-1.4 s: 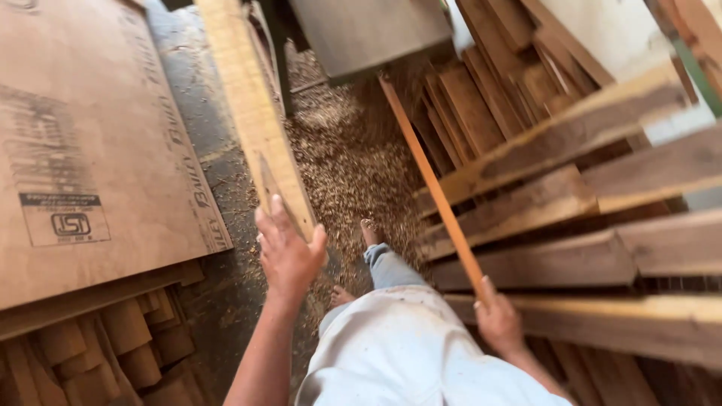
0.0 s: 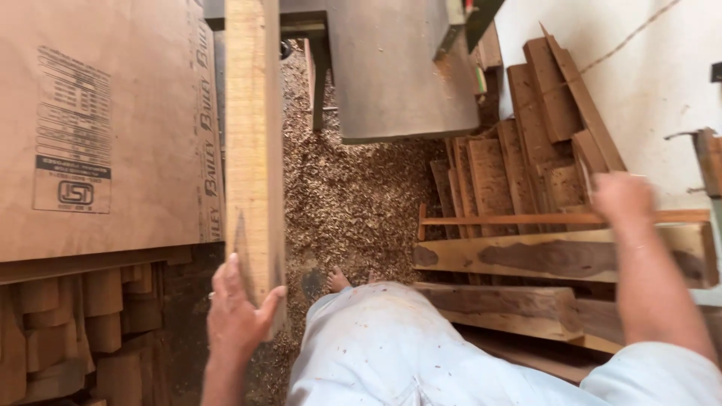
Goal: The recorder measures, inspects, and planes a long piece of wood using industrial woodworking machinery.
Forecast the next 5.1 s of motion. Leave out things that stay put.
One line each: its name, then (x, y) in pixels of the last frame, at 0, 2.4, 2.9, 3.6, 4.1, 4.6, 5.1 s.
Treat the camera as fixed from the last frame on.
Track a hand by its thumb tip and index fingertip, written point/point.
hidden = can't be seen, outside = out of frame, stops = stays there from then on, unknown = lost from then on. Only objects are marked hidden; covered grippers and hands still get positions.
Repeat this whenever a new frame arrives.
long thick pale wooden beam: (253, 113) hidden hidden (261, 27) (273, 109) (269, 135) (244, 164)
right hand: (596, 191)/(601, 191) (334, 36)/(340, 24) outside (425, 254)/(443, 264) (315, 283)/(309, 276) (319, 337)/(299, 327) (291, 397)/(318, 336)

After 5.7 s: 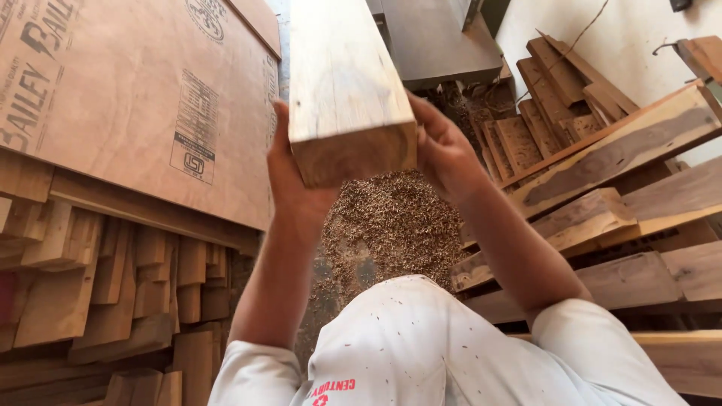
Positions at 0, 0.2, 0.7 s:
left hand: (277, 109)/(325, 101) (269, 93)/(319, 81) (275, 93)/(324, 83)
right hand: (412, 132)/(389, 94) (414, 118)/(387, 84) (414, 117)/(391, 83)

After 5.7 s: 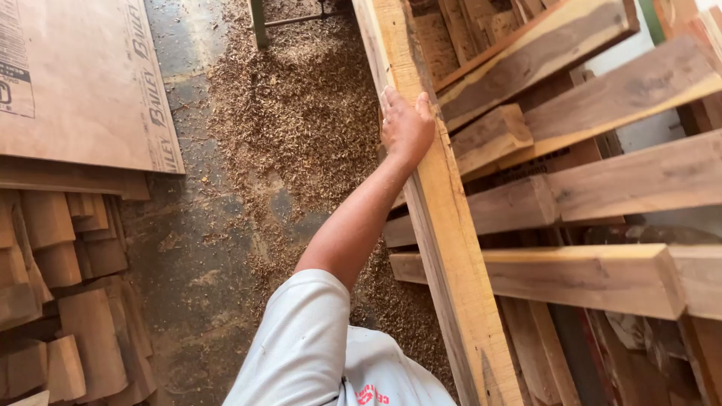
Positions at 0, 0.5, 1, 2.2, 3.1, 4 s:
long thick pale wooden beam: (415, 124) (405, 75) (402, 54) outside outside outside
left hand: (422, 95)/(381, 89) (408, 29)/(370, 26) outside outside outside outside

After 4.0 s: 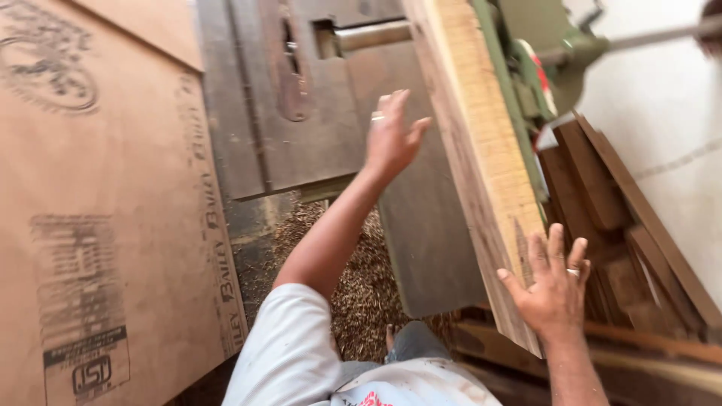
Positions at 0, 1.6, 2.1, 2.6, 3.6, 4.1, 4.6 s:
long thick pale wooden beam: (468, 101) (432, 55) hidden hidden (292, 101) (325, 311) outside
left hand: (420, 119)/(400, 92) (261, 157)/(214, 148) (268, 153)/(223, 145) (271, 163)/(227, 157) (298, 231)/(302, 227) outside outside
right hand: (501, 276)/(535, 233) (429, 56)/(456, 12) unknown

